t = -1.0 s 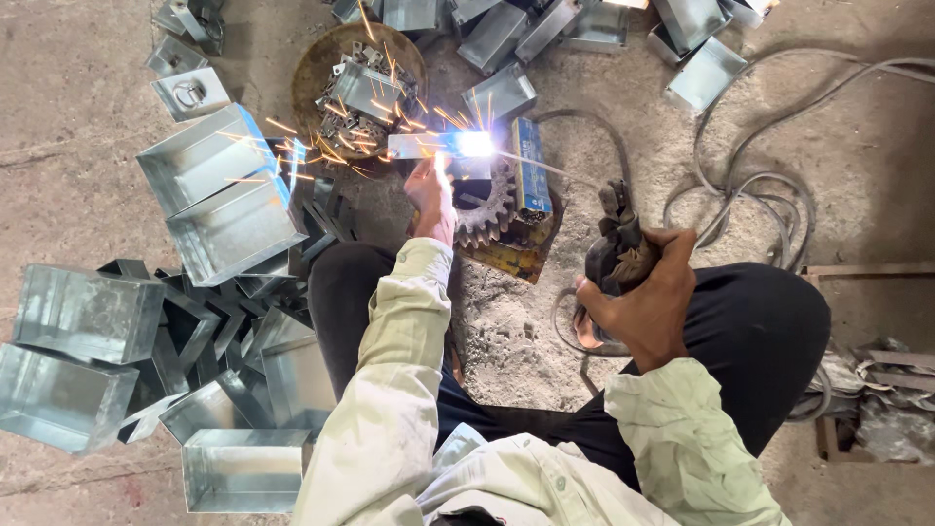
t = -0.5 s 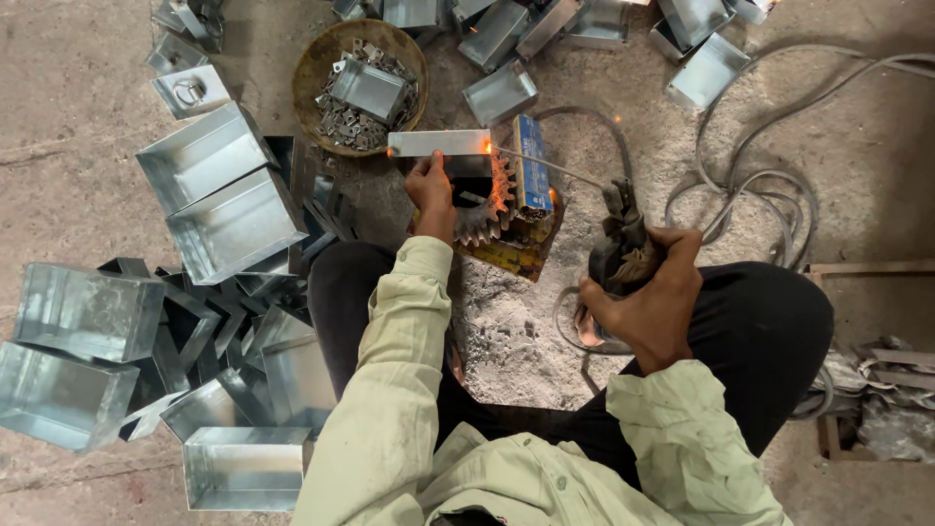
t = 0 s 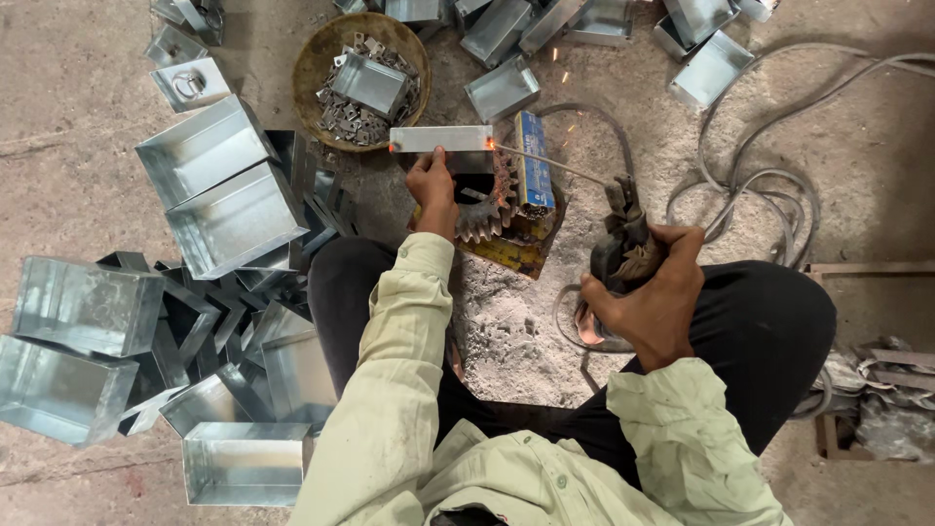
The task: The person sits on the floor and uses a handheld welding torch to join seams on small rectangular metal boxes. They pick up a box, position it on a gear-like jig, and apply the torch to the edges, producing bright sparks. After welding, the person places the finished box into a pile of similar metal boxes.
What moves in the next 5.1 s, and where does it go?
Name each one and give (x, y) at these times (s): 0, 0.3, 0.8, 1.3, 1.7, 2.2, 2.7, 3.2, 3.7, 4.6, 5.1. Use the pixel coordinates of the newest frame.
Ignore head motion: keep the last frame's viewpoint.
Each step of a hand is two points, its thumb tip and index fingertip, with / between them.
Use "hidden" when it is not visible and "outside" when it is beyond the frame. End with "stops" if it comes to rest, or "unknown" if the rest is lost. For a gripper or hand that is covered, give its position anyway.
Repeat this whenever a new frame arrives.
welding electrode holder with rod: (627, 243) (642, 231) (655, 234) (647, 245) (616, 249) (615, 247) (616, 241) (659, 228) (621, 239) (634, 231) (675, 231)
left hand: (438, 147)/(446, 153) (439, 147)/(445, 150) (438, 147)/(443, 150) (409, 149)/(429, 147) (399, 155)/(425, 158) (397, 158)/(425, 161) (402, 163)/(427, 164) (410, 154)/(431, 165) (416, 150)/(432, 156) (416, 150)/(432, 155) (452, 140)/(453, 143)
right hand: (587, 272)/(654, 233) (607, 259)/(673, 231) (615, 253)/(673, 223) (608, 270)/(672, 233) (584, 275)/(637, 235) (586, 273)/(636, 233) (580, 273)/(631, 230) (612, 253)/(679, 216) (588, 265)/(645, 223) (596, 265)/(655, 222) (628, 255)/(694, 228)

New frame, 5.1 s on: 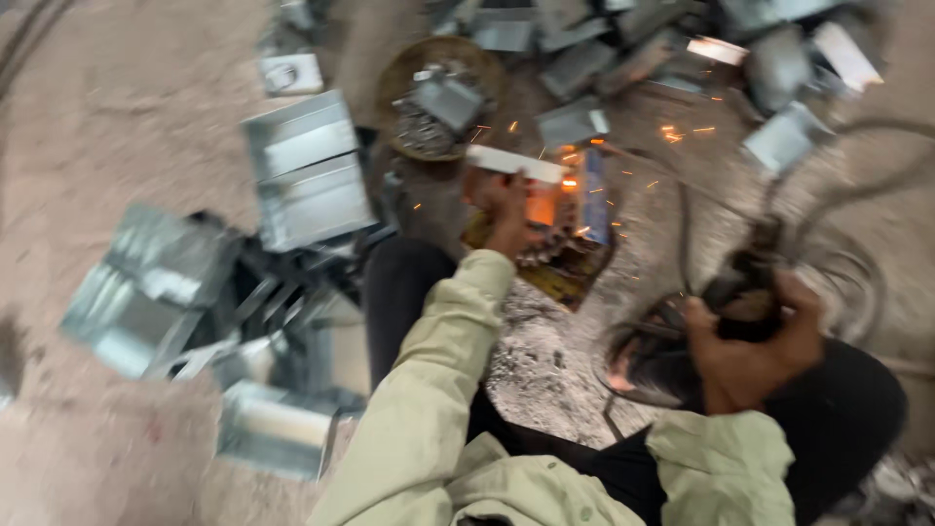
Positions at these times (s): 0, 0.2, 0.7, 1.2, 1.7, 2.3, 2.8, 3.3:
welding electrode holder with rod: (748, 285) (769, 278) (751, 284) (721, 257) (762, 274) (744, 270) (711, 284) (704, 285)
rectangular galvanized metal box: (514, 178) (500, 168) outside outside hidden hidden hidden hidden
rectangular galvanized metal box: (275, 431) (275, 431) (275, 431) (285, 416) (315, 327) (542, 219) (540, 205) (529, 199)
left hand: (525, 165)/(525, 168) (500, 150)/(504, 158) (167, 303)/(182, 288) (300, 391)/(305, 409) (303, 344)/(310, 331) (540, 227)/(551, 188) (536, 188)/(523, 144) (473, 149)/(469, 135)
right hand: (694, 300)/(769, 286) (720, 302)/(793, 294) (709, 286)/(744, 271) (682, 289)/(743, 260) (708, 286)/(781, 272) (696, 279)/(774, 261) (667, 308)/(736, 272) (663, 309)/(727, 271)

